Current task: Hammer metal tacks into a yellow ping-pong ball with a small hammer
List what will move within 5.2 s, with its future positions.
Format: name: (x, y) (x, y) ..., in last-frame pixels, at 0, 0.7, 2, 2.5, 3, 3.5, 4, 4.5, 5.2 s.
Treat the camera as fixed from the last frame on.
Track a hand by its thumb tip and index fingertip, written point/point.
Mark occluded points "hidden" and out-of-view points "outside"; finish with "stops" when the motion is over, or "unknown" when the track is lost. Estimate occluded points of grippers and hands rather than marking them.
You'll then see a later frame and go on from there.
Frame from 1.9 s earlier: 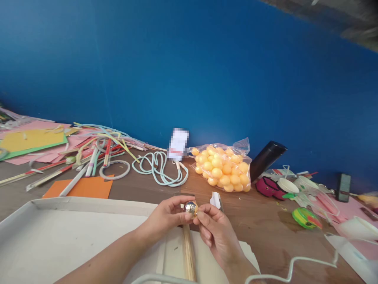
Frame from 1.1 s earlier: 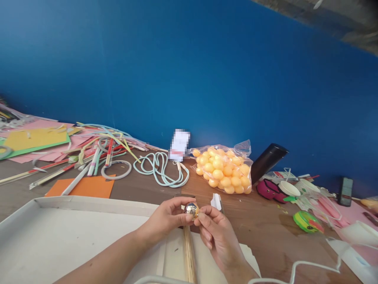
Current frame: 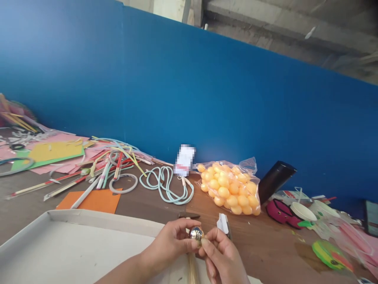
yellow ping-pong ball studded with tacks: (197, 235) (198, 232) hidden (189, 220) (188, 220) (187, 212) (184, 208) (176, 205) (177, 202)
small wooden-handled hammer: (192, 264) (192, 264) (192, 264) (192, 264) (192, 252) (213, 250) (203, 240) (187, 239) (187, 239)
right hand: (204, 237)/(206, 246) (205, 234)/(205, 237) unknown

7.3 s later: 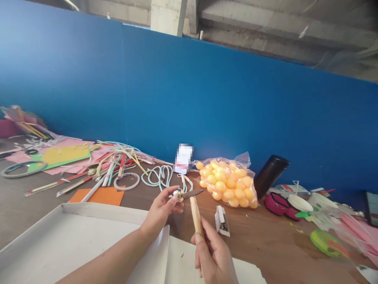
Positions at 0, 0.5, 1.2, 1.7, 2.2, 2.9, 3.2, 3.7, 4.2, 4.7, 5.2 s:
small wooden-handled hammer: (198, 223) (198, 222) (199, 220) (199, 220) (198, 221) (199, 223) (199, 222) (198, 223) (204, 220) (198, 224) (205, 221)
right hand: (198, 232)/(197, 215) (199, 232)/(197, 214) (198, 230)/(198, 215) (198, 231)/(198, 216) (196, 230)/(197, 217) (199, 234)/(198, 217) (199, 232)/(199, 216) (199, 233)/(198, 216) (203, 231)/(204, 214) (198, 232)/(198, 216) (204, 231)/(205, 215)

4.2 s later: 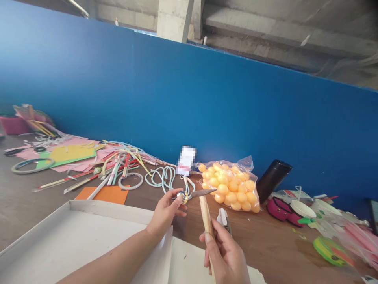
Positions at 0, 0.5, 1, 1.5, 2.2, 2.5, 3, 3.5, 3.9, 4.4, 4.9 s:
small wooden-handled hammer: (207, 222) (201, 225) (207, 222) (206, 224) (221, 234) (215, 250) (196, 258) stops
right hand: (207, 232)/(206, 216) (202, 233)/(201, 218) (207, 232)/(208, 217) (204, 233)/(205, 217) (208, 232)/(204, 218) (201, 241)/(199, 230) (234, 217)/(234, 216) (224, 222)/(226, 223) stops

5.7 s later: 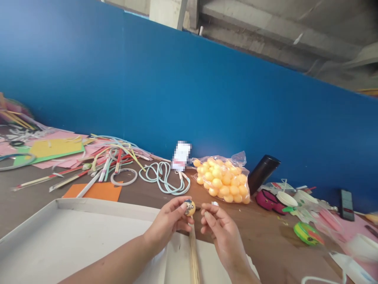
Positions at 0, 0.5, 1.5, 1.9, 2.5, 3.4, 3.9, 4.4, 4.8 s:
yellow ping-pong ball studded with tacks: (190, 207) (191, 209) (194, 213) stops
left hand: (187, 203)/(192, 198) (188, 205)/(194, 203) (193, 211)/(197, 203) (194, 214)/(198, 204) (193, 213)/(198, 205) (191, 209)/(196, 209) stops
right hand: (207, 213)/(204, 207) (203, 215)/(200, 210) (205, 214)/(205, 211) (207, 215)/(206, 212) (209, 213)/(207, 214) (200, 219)/(198, 219) stops

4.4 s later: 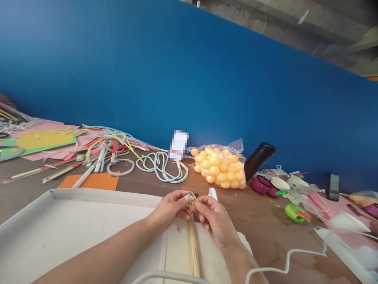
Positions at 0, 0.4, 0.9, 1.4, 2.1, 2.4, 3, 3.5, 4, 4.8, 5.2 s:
yellow ping-pong ball studded with tacks: (191, 200) (191, 200) (190, 200) (190, 200) (178, 184) (174, 180) (176, 183) stops
small wooden-handled hammer: (193, 240) (193, 240) (193, 240) (193, 240) (191, 216) (196, 213) (197, 204) (200, 201) (197, 202) (197, 203) (201, 201)
left hand: (191, 195)/(194, 196) (191, 196)/(194, 197) (191, 196)/(194, 198) (192, 197)/(193, 198) (178, 181)/(178, 178) (174, 177)/(174, 177) (177, 179)/(176, 179) stops
right hand: (197, 202)/(196, 204) (196, 202)/(196, 204) (196, 202)/(196, 205) (194, 201)/(197, 208) (193, 227)/(191, 208) (198, 222)/(192, 210) (196, 210)/(196, 191) (196, 208)/(198, 191) (196, 209)/(197, 192) (196, 207)/(197, 192) (200, 204)/(202, 189)

